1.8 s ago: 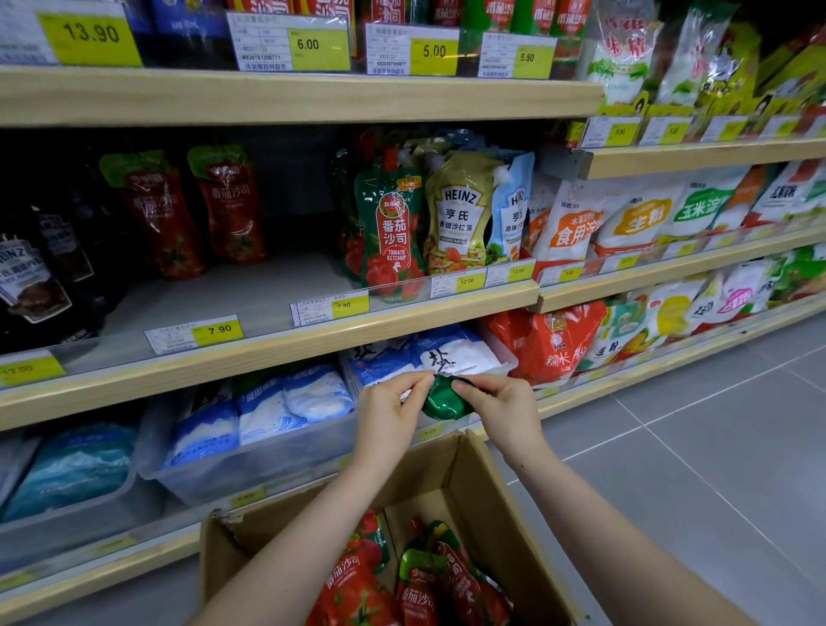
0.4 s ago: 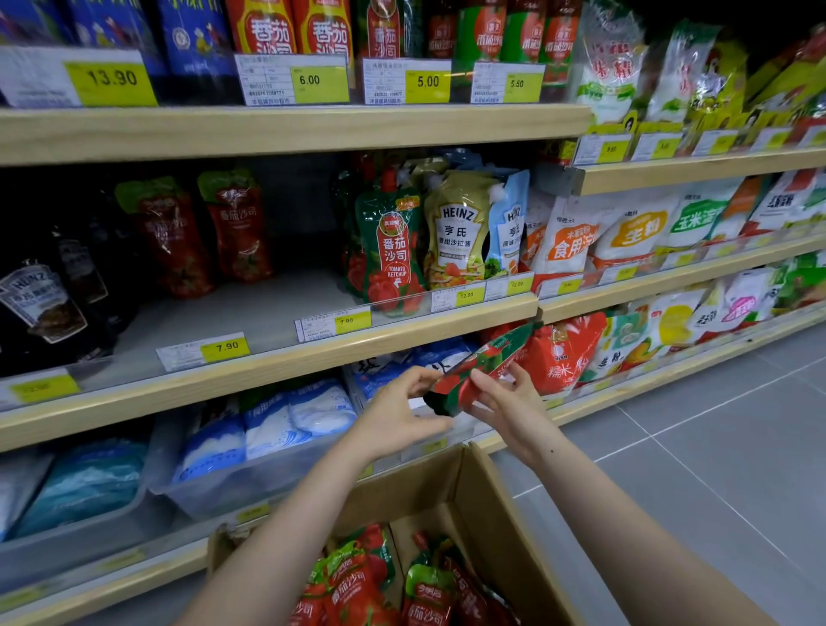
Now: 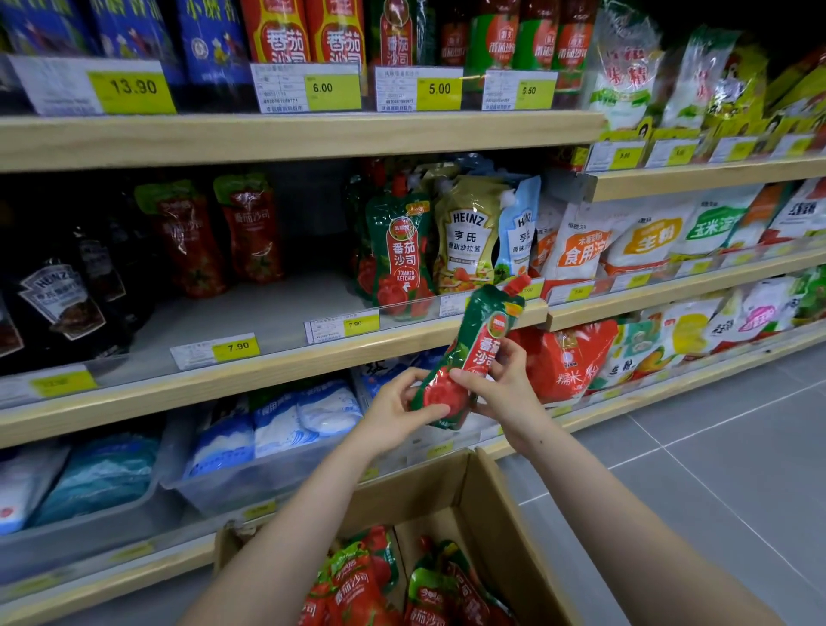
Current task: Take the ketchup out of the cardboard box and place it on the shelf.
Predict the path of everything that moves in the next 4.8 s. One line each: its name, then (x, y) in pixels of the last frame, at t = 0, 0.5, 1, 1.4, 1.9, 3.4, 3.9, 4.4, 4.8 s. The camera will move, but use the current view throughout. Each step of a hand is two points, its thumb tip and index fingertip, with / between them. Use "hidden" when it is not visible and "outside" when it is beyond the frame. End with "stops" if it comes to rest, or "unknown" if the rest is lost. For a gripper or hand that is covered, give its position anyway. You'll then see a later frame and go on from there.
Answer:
green ketchup pouch with red cap: (472, 355) (423, 332) (351, 253) (348, 264) (342, 254) (325, 235) stops
green ketchup pouch with red cap: (465, 583) (465, 583) (465, 583) (465, 583) (465, 583) (465, 583) (459, 601) (460, 591) (429, 523)
left hand: (449, 407)/(442, 380) (289, 357)/(283, 332) (259, 351)/(253, 331) (258, 349)/(254, 329) (238, 347)/(226, 336) (337, 524)/(342, 478) (353, 538)/(342, 484) (355, 535)/(343, 483) (369, 547)/(350, 481)
right hand: (450, 373)/(484, 337) (386, 353)/(420, 312) (291, 272)/(338, 226) (299, 288)/(342, 257) (308, 287)/(336, 262) (391, 475)/(389, 443) (437, 568)/(444, 533) (444, 540)/(442, 541) (433, 487)/(436, 495)

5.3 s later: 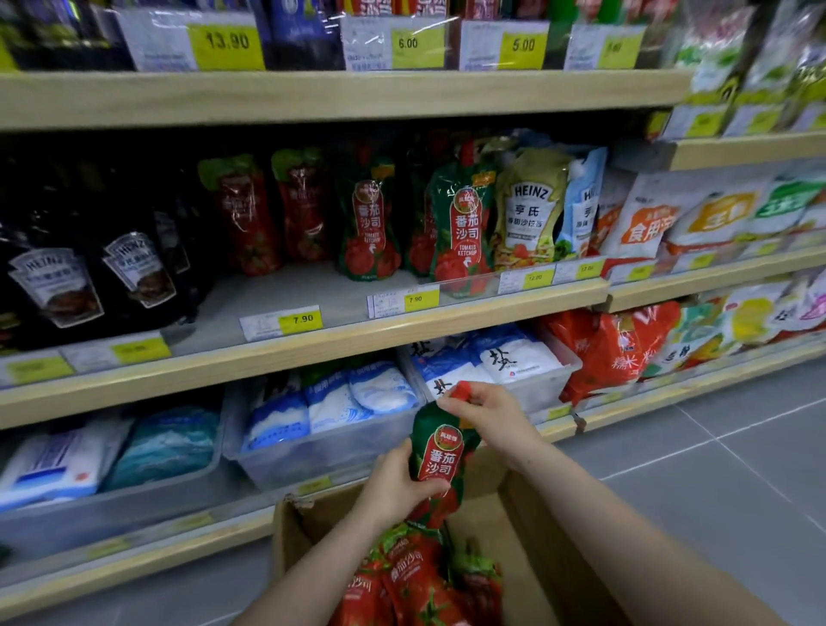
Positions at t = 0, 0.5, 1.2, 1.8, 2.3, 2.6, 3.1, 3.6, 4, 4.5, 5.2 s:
green ketchup pouch with red cap: (439, 458) (418, 407) (402, 238) (382, 247) (380, 236) (382, 236) (380, 230) stops
green ketchup pouch with red cap: (427, 527) (427, 527) (427, 527) (427, 527) (427, 527) (427, 527) (427, 527) (427, 527) (427, 527) (427, 527) (451, 543)
left hand: (456, 482)/(435, 441) (433, 440)/(412, 401) (421, 271)/(398, 237) (407, 279)/(385, 249) (399, 269)/(376, 245) (396, 264)/(372, 235) (393, 258)/(371, 230) (401, 305)/(395, 279) (349, 509)/(347, 484) (345, 515)/(341, 487) (351, 526)/(346, 483)
right hand: (437, 400)/(441, 405) (474, 330)/(470, 311) (488, 291)/(484, 265) (485, 293)/(484, 275) (487, 293)/(484, 275) (486, 290)/(484, 276) (495, 291)/(487, 273) (487, 307)/(484, 272) (470, 439)/(457, 415) (444, 518)/(445, 518) (479, 522)/(483, 537)

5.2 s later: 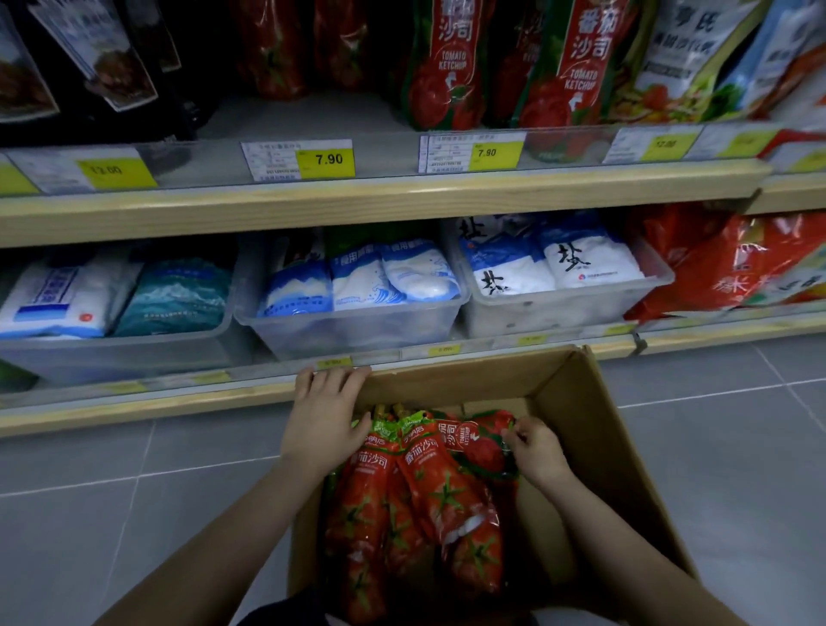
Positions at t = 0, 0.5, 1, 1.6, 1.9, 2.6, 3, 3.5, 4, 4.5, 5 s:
green ketchup pouch with red cap: (471, 443) (483, 431) (486, 442) (512, 431) (518, 390) (437, 304) (433, 294) (450, 291) (469, 125) (470, 9) (473, 50)
left hand: (368, 413)/(367, 369) (397, 424)/(395, 368) (400, 424)/(393, 366) (405, 425)/(399, 357) (462, 364)/(428, 359) (460, 288)/(432, 293) (468, 286)/(424, 280) (480, 301)/(437, 269) (499, 151)/(459, 81) (501, 22)/outside (502, 73)/(471, 13)
right hand: (505, 428)/(506, 444) (499, 445)/(523, 407) (501, 460)/(516, 429) (539, 456)/(552, 416) (546, 433)/(564, 385) (495, 331)/(527, 306) (507, 315)/(504, 306) (532, 331)/(516, 346) (604, 175)/(616, 135) (611, 162)/(616, 113) (614, 167)/(615, 119)

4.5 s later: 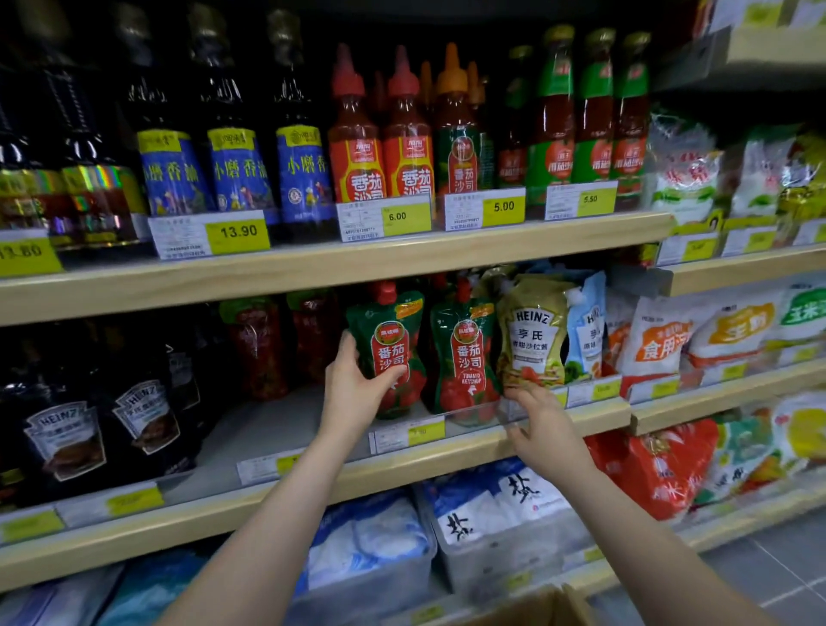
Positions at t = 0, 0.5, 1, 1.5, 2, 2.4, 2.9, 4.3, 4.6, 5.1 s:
green ketchup pouch with red cap: (390, 352) (400, 364) stops
red ketchup pouch with green top: outside outside outside outside outside outside outside (441, 546) (427, 535) (414, 524)
left hand: (406, 365)/(377, 330) (417, 384)/(391, 354) (442, 488)/(432, 456) outside outside outside outside (444, 500)/(429, 497) (448, 518)/(417, 505) (432, 505)/(405, 491)
right hand: (511, 421)/(504, 388) (514, 425)/(504, 391) (534, 469)/(525, 429) outside outside outside outside (484, 592)/(481, 567) (483, 532)/(489, 519) (470, 551)/(477, 570)

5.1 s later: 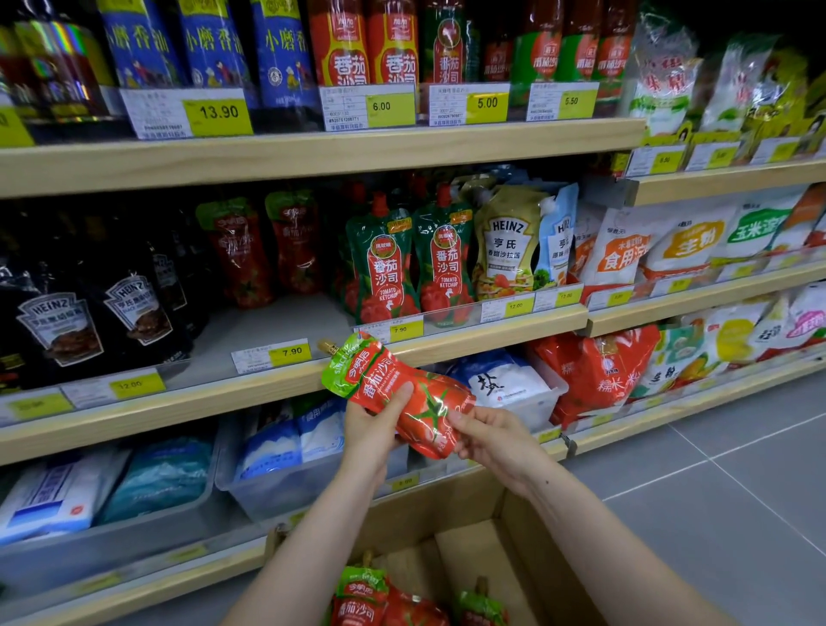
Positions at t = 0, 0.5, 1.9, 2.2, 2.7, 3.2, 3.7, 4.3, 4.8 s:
red ketchup pouch with green top: (398, 395) (414, 389) (320, 271) (327, 283) (342, 277) (349, 284) (340, 270) (318, 261) (318, 261)
left hand: (413, 384)/(389, 377) (428, 395)/(408, 371) (255, 373)/(235, 355) (254, 373)/(234, 354) (253, 376)/(234, 360) (251, 369)/(229, 361) (249, 365)/(230, 360) (264, 410)/(262, 379) (316, 563)/(322, 515)
right hand: (445, 416)/(450, 428) (420, 436)/(428, 398) (288, 290)/(298, 259) (297, 306)/(307, 282) (300, 321)/(343, 286) (276, 320)/(335, 282) (281, 299)/(325, 276) (311, 343)/(326, 308) (387, 574)/(396, 538)

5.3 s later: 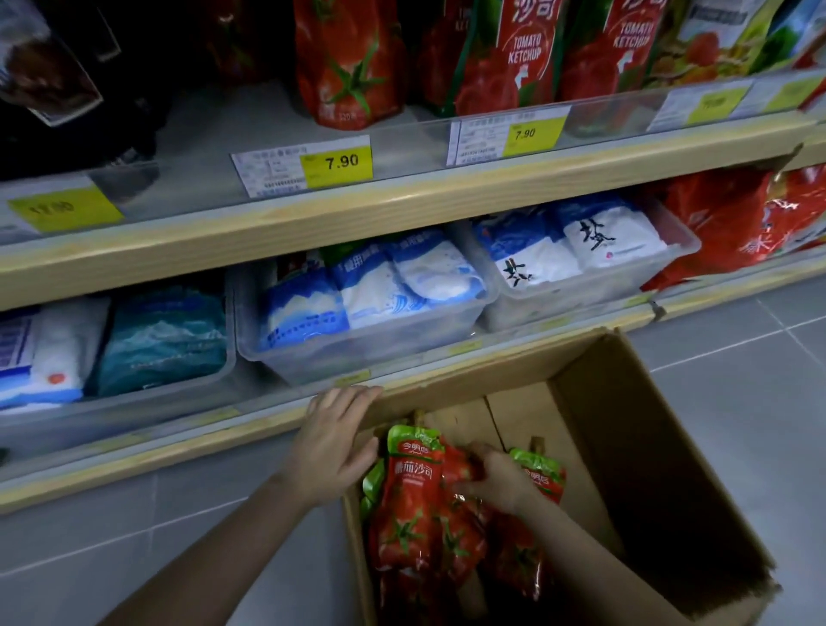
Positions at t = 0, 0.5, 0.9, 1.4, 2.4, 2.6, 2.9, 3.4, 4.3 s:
red ketchup pouch with green top: (461, 475) (475, 459) (521, 453) (512, 411) outside outside outside outside outside
left hand: (380, 432)/(383, 391) (377, 440)/(382, 386) (414, 404)/(399, 375) (523, 314)/(504, 318) (229, 154)/(196, 187) (234, 157)/(197, 187) (238, 154)/(196, 187) (249, 165)/(197, 191) (357, 363)/(352, 293)
right hand: (447, 487)/(459, 448) (476, 467)/(487, 432) (540, 473)/(544, 429) (479, 423)/(509, 354) (337, 27)/outside (347, 66)/outside (330, 65)/outside (322, 50)/(398, 3) (451, 320)/(491, 256)

